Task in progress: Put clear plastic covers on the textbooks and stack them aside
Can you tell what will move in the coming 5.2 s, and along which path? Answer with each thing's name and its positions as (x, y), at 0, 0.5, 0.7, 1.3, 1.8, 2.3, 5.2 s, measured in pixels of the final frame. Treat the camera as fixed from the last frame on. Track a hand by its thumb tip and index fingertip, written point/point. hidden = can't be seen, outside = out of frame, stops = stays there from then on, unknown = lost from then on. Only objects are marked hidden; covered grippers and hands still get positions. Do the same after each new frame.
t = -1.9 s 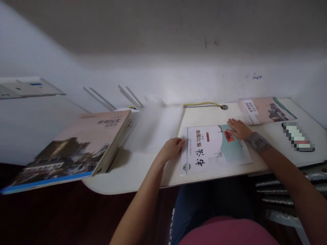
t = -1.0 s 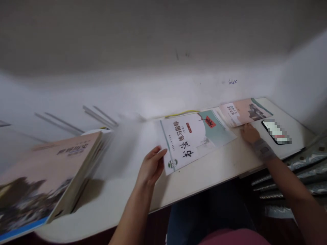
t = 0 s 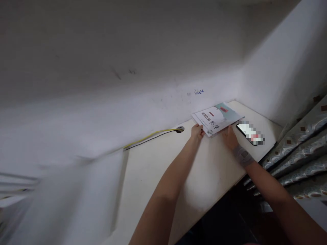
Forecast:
white and teal calligraphy workbook: (217, 117) (217, 118) (218, 119) (216, 124) stops
clear plastic book cover: (74, 203) (74, 203) (74, 203) (74, 203) (76, 209) (81, 182) (137, 232)
pink world history book with blue stripe: outside outside outside outside outside outside (103, 203)
left hand: (202, 122)/(203, 122) (205, 131)/(203, 127) (197, 142)/(196, 136) (110, 222)/(114, 222) (101, 215)/(104, 210) outside outside
right hand: (224, 132)/(228, 124) (222, 135)/(227, 125) (224, 134)/(228, 124) (185, 179)/(179, 173) (176, 198)/(170, 179) (202, 167)/(195, 157) (203, 188)/(199, 179)

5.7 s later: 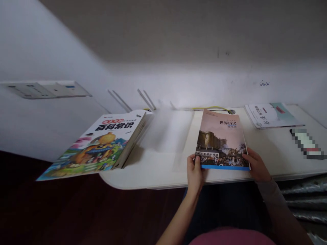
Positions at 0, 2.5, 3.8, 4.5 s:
pink world history book with blue stripe: (221, 140) (193, 142) (209, 141) (210, 143)
left hand: (198, 156)/(198, 156) (164, 166)/(161, 154) (232, 160)/(240, 155) (240, 162)/(245, 158)
right hand: (242, 154)/(237, 149) (190, 161)/(189, 165) (247, 165)/(247, 150) (247, 166)/(247, 151)

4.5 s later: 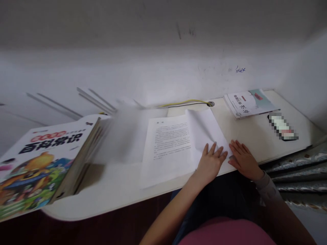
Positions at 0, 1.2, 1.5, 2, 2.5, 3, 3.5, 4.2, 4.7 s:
clear plastic book cover: (186, 146) (190, 143) (191, 144) (192, 144) (190, 143) (190, 142) (190, 142) (190, 142) (193, 143)
pink world history book with blue stripe: (185, 145) (190, 141) (190, 142) (190, 141) (189, 140) (190, 140) stops
left hand: (221, 159)/(227, 152) (213, 122)/(214, 118) (215, 118)/(214, 112) (217, 116)/(212, 111) (224, 156)/(217, 141) (224, 155)/(219, 139) (226, 155)/(221, 136) (232, 152)/(228, 133) (152, 162)/(145, 153)
right hand: (229, 160)/(229, 145) (229, 161)/(226, 149) (229, 160)/(226, 149) (229, 160)/(226, 149) (233, 153)/(231, 142) (233, 153)/(231, 142) (232, 153)/(231, 142) (232, 154)/(231, 142) (224, 159)/(221, 147)

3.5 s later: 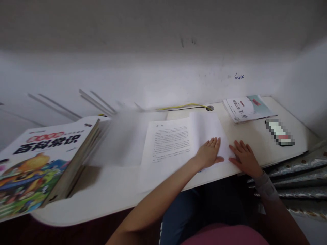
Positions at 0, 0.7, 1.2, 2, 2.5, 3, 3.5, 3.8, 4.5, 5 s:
left hand: (224, 159)/(220, 140) (230, 157)/(226, 138) (150, 166)/(143, 156) (147, 165)/(146, 154) (147, 162)/(141, 155) (145, 164)/(143, 160) (144, 163)/(146, 162) (143, 164)/(145, 162) (140, 163)/(143, 162) (139, 163)/(142, 161)
right hand: (230, 158)/(229, 146) (230, 158)/(230, 146) (222, 164)/(219, 152) (218, 165)/(215, 154) (220, 163)/(218, 153) (218, 162)/(219, 150) (205, 159)/(205, 142) (207, 158)/(206, 141) (207, 157)/(207, 144) (212, 173)/(215, 155)

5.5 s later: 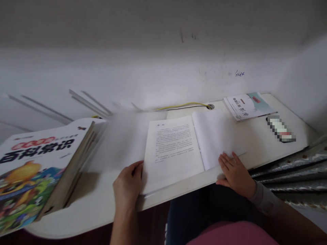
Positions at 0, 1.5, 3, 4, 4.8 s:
clear plastic book cover: (190, 148) (179, 150) (202, 143) (210, 137) (209, 137)
pink world history book with blue stripe: (194, 145) (195, 135) (211, 139) (210, 137) (209, 137)
left hand: (141, 165)/(144, 164) (135, 165)/(134, 160) (194, 167)/(187, 151) (186, 128)/(183, 121) (185, 129)/(182, 120)
right hand: (216, 182)/(218, 160) (199, 133)/(192, 131) (230, 142)/(225, 133) (229, 140)/(226, 130) (228, 140)/(226, 130)

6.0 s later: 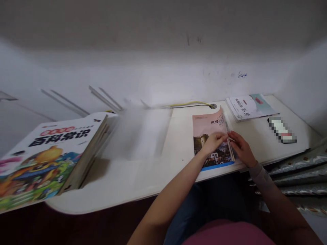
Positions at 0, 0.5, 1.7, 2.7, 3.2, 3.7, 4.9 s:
pink world history book with blue stripe: (212, 140) (210, 140) (207, 142) (205, 144) (204, 144) (202, 144) (205, 146)
left hand: (229, 136)/(226, 144) (223, 136)/(218, 141) (162, 174)/(157, 159) (164, 175)/(159, 162) (159, 176)/(159, 162) (159, 179)/(161, 164) (170, 183)/(178, 174)
right hand: (231, 143)/(230, 132) (238, 139)/(239, 126) (173, 173)/(172, 156) (174, 176)/(169, 169) (173, 199)/(166, 179) (170, 195)/(164, 190) (172, 132)/(171, 124)

